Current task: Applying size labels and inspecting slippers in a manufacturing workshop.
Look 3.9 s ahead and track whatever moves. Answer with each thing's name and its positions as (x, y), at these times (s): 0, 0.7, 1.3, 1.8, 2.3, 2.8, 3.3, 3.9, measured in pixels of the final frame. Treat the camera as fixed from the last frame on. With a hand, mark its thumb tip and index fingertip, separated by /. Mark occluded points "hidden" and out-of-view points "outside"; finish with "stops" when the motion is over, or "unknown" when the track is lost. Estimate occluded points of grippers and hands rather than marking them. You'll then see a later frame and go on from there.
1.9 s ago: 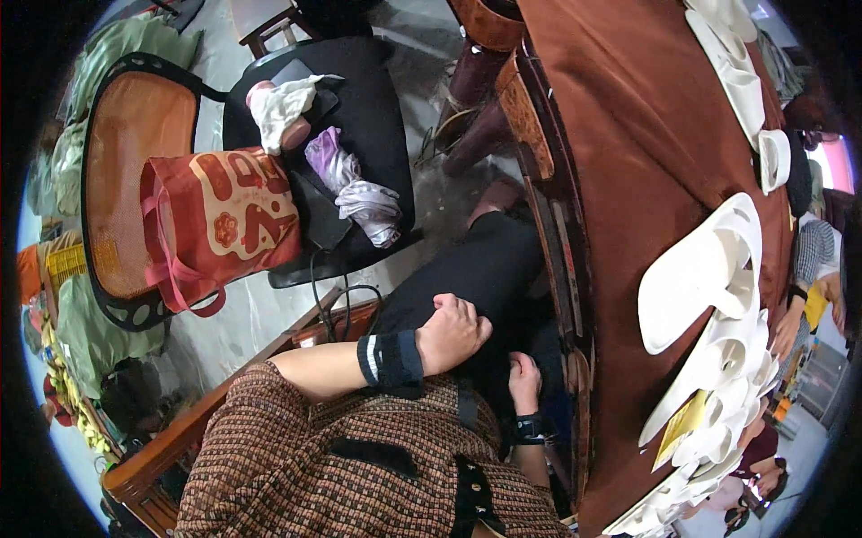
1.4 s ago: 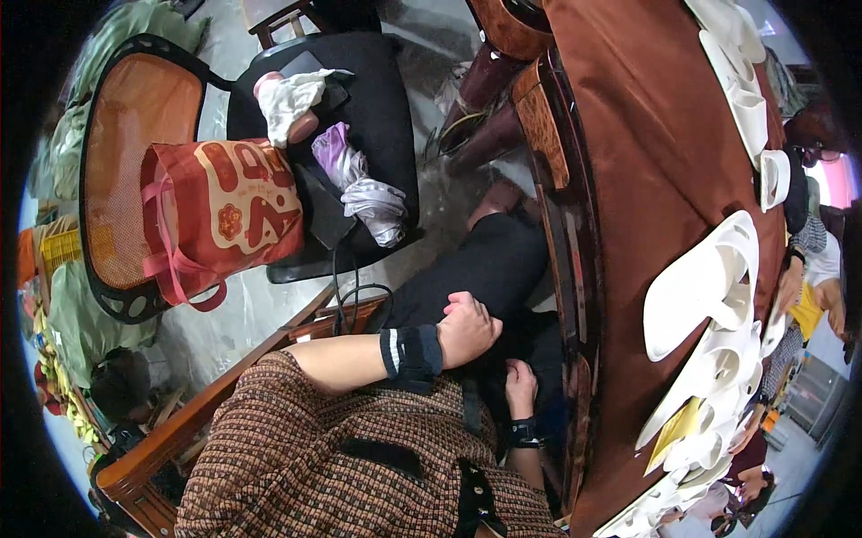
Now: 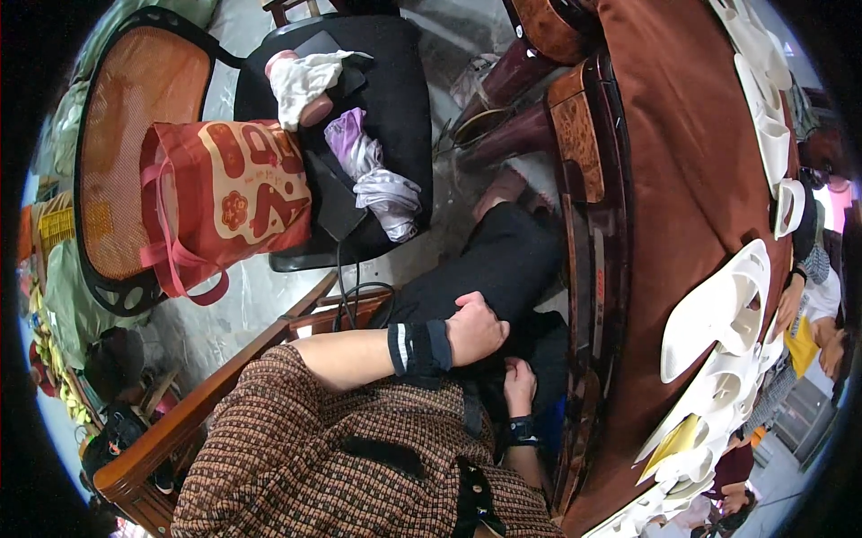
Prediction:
left hand: (491, 333)/(486, 325) (491, 327)/(486, 319) (489, 323)/(484, 316) (485, 324)/(482, 312) (459, 313)/(455, 280) (449, 304)/(451, 269) (446, 296)/(444, 268) (452, 317)/(454, 291)
right hand: (511, 366)/(508, 359) (512, 363)/(509, 355) (511, 362)/(510, 355) (511, 362)/(509, 356) (508, 360)/(508, 354) (508, 355)/(509, 348) (511, 352)/(512, 345) (518, 348)/(518, 341)

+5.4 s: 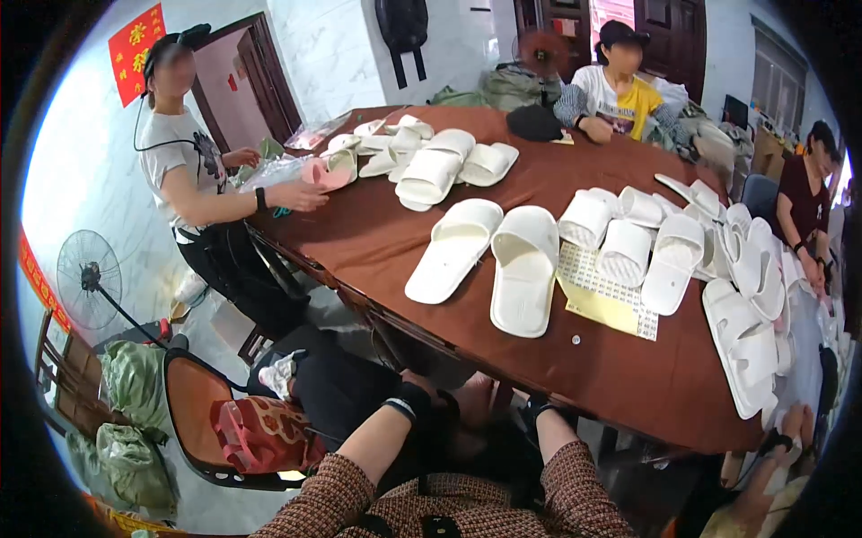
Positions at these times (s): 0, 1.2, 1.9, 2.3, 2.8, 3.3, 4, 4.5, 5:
pair of dusty pink slippers: hidden hidden (456, 400) (450, 394) (437, 388) (496, 319) (505, 204) (487, 201) (486, 217)
left hand: (446, 404)/(430, 383) (466, 414)/(465, 391) (446, 435)/(446, 416) (447, 419)/(454, 385) (416, 425)/(424, 398) (403, 372)/(392, 340) (380, 238)/(388, 210) (402, 222)/(407, 195) (414, 228)/(416, 203)
right hand: (511, 361)/(518, 350) (495, 376)/(492, 374) (457, 424)/(458, 421) (443, 423)/(437, 403) (447, 411)/(443, 386) (534, 341)/(542, 268) (554, 207)/(561, 183) (539, 224)/(532, 208) (532, 239)/(526, 224)

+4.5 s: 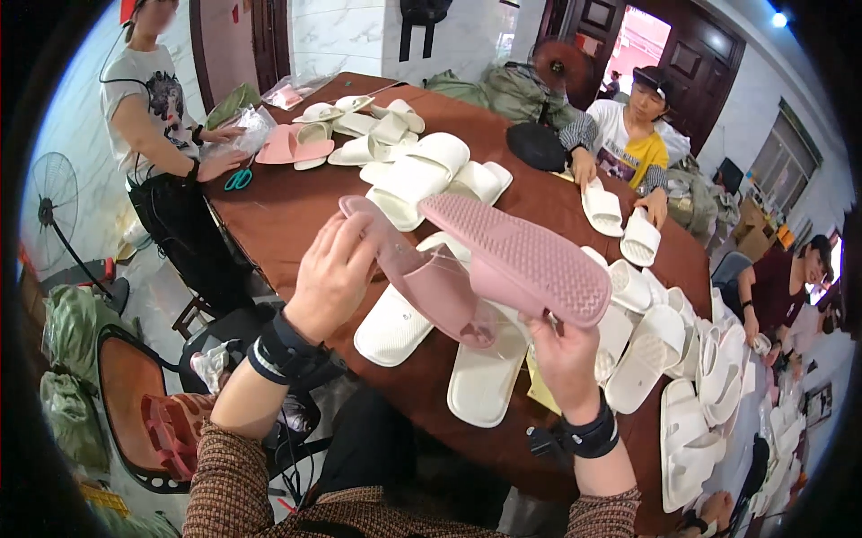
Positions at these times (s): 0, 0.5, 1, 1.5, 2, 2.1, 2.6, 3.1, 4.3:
pair of dusty pink slippers: (474, 269) (466, 279) (450, 310) (442, 315) (439, 311) (438, 311) (405, 284) (366, 235) (355, 243)
left hand: (362, 260)/(375, 233) (375, 266)/(384, 238) (364, 326)/(386, 302) (422, 356)/(420, 318) (425, 338)/(411, 305) (425, 337)/(416, 308) (392, 298)/(399, 281) (356, 235)/(362, 238) (346, 295)/(336, 267)
right hand: (528, 315)/(527, 294) (513, 321)/(511, 302) (491, 330)/(485, 312) (482, 341)/(474, 324) (477, 347)/(469, 330) (472, 350)/(464, 333) (481, 343)/(481, 307) (502, 325)/(501, 300) (508, 325)/(506, 302)

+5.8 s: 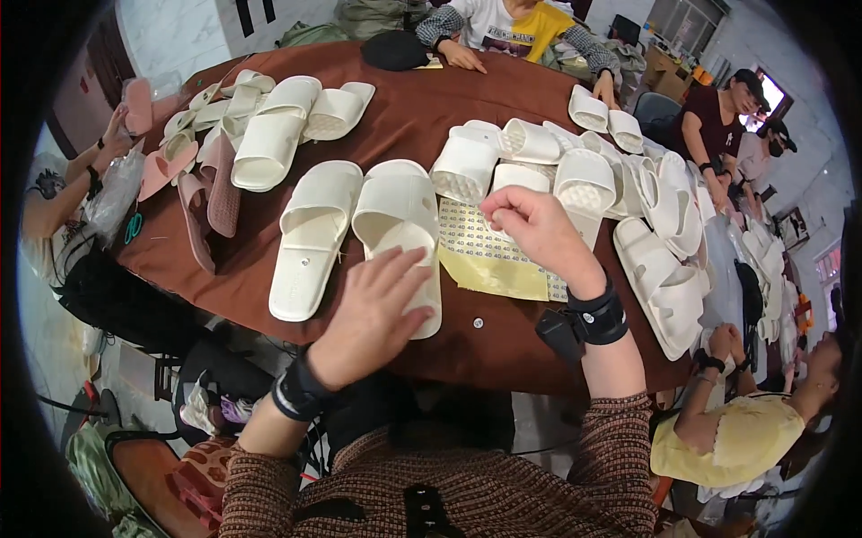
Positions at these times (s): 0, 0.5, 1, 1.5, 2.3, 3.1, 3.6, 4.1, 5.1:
left hand: (416, 308)/(423, 266) (442, 324)/(444, 288) (501, 347)/(505, 303) (505, 350)/(507, 302) (522, 343)/(528, 293) stops
right hand: (498, 214)/(487, 211) (553, 264)/(545, 260) (551, 272)/(544, 267) (553, 275)/(546, 269) (548, 280)/(544, 270) (547, 280)/(545, 271) (549, 280)/(545, 271) stops

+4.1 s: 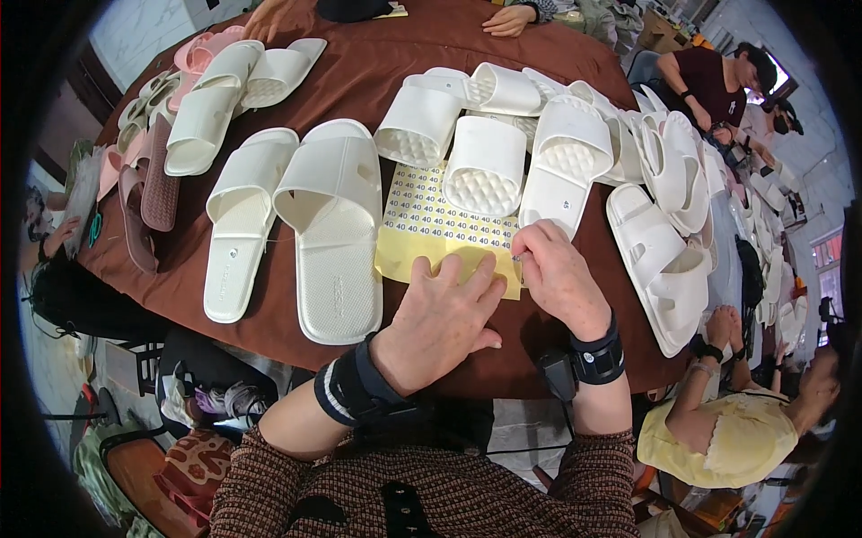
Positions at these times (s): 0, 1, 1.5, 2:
small round size sticker: (519, 258) (520, 253) (530, 245) (372, 269)
right hand: (527, 257)/(522, 248) (528, 256)/(529, 244) (546, 254)/(538, 237) (401, 255)/(387, 252)

